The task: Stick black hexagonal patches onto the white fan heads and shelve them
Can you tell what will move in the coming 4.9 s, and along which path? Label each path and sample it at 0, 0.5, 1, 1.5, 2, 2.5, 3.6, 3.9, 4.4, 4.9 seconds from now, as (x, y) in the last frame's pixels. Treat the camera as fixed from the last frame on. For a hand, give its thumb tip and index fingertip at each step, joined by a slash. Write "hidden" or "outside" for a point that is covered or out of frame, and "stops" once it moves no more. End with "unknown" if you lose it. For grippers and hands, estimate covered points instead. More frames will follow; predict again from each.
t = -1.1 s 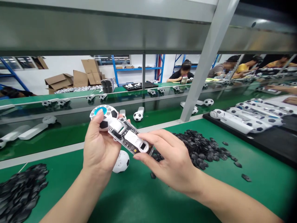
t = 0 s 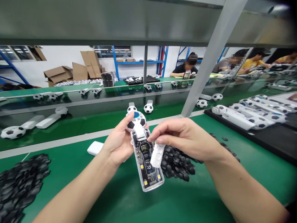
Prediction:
soccer-ball fan with clear-front handle: (143, 147) (142, 146) (125, 127) (120, 124) (133, 121) (128, 120) (116, 141) (73, 167) (85, 177) (85, 174)
white oblong button cover: (157, 154) (150, 157) (138, 135) (140, 137) (143, 138) (138, 138) (123, 158) (71, 180) (82, 193) (81, 195)
white soccer-ball fan: (98, 149) (98, 149) (98, 149) (98, 149) (98, 149) (98, 149) (98, 149) (106, 156) (118, 156) (118, 156)
white soccer-ball fan: (52, 118) (52, 118) (52, 118) (52, 118) (52, 118) (52, 118) (52, 118) (52, 118) (84, 113) hidden
left hand: (134, 114)/(143, 120) (132, 115)/(140, 120) (113, 106)/(119, 110) (104, 105)/(107, 104) (146, 123)/(138, 108) (139, 119)/(138, 107) (125, 137)/(130, 131) (83, 160)/(88, 157) (85, 175)/(93, 157) (86, 181)/(88, 171)
right hand: (155, 140)/(150, 141) (143, 144)/(136, 142) (139, 142)/(136, 128) (137, 142)/(142, 125) (137, 147)/(143, 120) (140, 140)/(138, 127) (118, 174)/(115, 159) (116, 168)/(114, 150) (90, 113)/(96, 111) unknown

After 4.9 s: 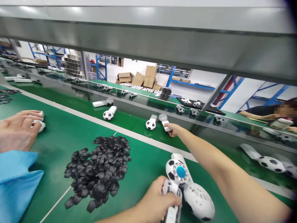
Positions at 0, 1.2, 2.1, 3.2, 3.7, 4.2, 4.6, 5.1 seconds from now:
soccer-ball fan with clear-front handle: (174, 191) (187, 184) (213, 203) (207, 205) (207, 202) (204, 193) (208, 209) (209, 199)
white oblong button cover: (172, 214) (190, 199) (214, 211) (210, 213) (210, 212) (210, 215) (211, 216) (210, 208)
white soccer-ball fan: (191, 189) (200, 198) outside (240, 186) (263, 181) (252, 209) (251, 184) outside
left hand: (179, 202)/(174, 188) (188, 169)/(189, 173) (220, 220)/(205, 186) outside/(204, 197) outside/(200, 191) outside/(205, 199) outside/(204, 199) outside/(197, 176)

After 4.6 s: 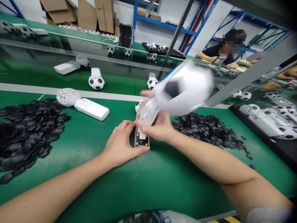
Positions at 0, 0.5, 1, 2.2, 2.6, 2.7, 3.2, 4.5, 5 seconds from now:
soccer-ball fan with clear-front handle: (142, 131) (144, 125) (117, 86) (145, 84) (145, 84) (145, 85) (148, 89) (145, 91) (144, 90)
white oblong button cover: (142, 135) (143, 130) hidden (150, 105) (149, 105) (149, 106) (152, 104) (147, 106) (147, 106)
white soccer-ball fan: (165, 99) (198, 88) (148, 112) (154, 99) stops
left hand: (149, 146)/(141, 126) (153, 138)/(139, 112) (125, 84)/(125, 84) (158, 104)/(132, 58) (155, 106)/(134, 62) (155, 105)/(133, 61) (157, 103)/(139, 67) (157, 108)/(143, 73) (159, 109)/(146, 75)
right hand: (136, 125)/(138, 115) (167, 114)/(171, 94) (154, 125)/(155, 106) (158, 138)/(149, 111) (157, 136)/(148, 112) (157, 136)/(148, 111) (158, 138)/(147, 113) (156, 137)/(146, 112) (154, 138)/(146, 112)

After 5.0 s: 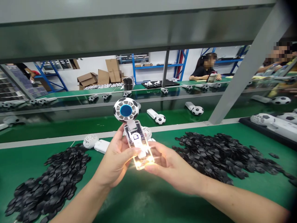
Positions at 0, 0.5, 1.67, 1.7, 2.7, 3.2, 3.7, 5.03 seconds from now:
soccer-ball fan with clear-front handle: (135, 134) (134, 133) (135, 133) (134, 133) (135, 134) (134, 135) (134, 134) (144, 117)
left hand: (143, 146)/(136, 123) (144, 144)/(135, 123) (142, 145)/(135, 122) (142, 145)/(135, 122) (142, 144)/(137, 124) (139, 140)/(136, 124) (141, 140)/(136, 124) (151, 156)/(139, 136)
right hand: (145, 168)/(139, 148) (145, 169)/(140, 148) (147, 166)/(140, 147) (147, 166)/(140, 147) (147, 163)/(140, 146) (147, 165)/(140, 149) (146, 166)/(140, 149) (152, 125)/(149, 127)

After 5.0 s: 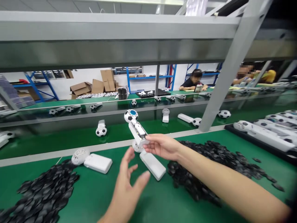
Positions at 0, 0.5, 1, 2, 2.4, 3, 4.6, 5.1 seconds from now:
soccer-ball fan with clear-front handle: (137, 128) (145, 115) (138, 116) (153, 113) (154, 115) (170, 110) (175, 117) (180, 116)
white oblong button cover: hidden hidden (143, 122) (149, 116) (150, 119) (161, 121) hidden hidden
white soccer-ball fan: (166, 115) (166, 115) (166, 115) (181, 110) (182, 112) (205, 106) (281, 89) (280, 89)
right hand: (145, 136)/(142, 138) (147, 119)/(146, 120) (147, 130)/(143, 127) (174, 113)/(178, 110) (178, 116)/(181, 114) (214, 111)/(205, 104) outside/(281, 87) outside/(277, 88)

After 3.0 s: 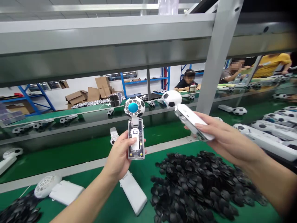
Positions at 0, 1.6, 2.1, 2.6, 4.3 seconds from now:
soccer-ball fan with clear-front handle: (135, 129) (161, 127) (165, 125) (164, 124) (122, 153)
white soccer-ball fan: (187, 115) (269, 93) (268, 94) (269, 94) hidden
left hand: (138, 138)/(139, 131) (157, 122)/(158, 124) (160, 123)/(161, 124) (159, 122)/(160, 123) (121, 198)/(120, 198)
right hand: (195, 123)/(186, 113) outside/(269, 91) outside/(265, 93) outside/(263, 94) unknown

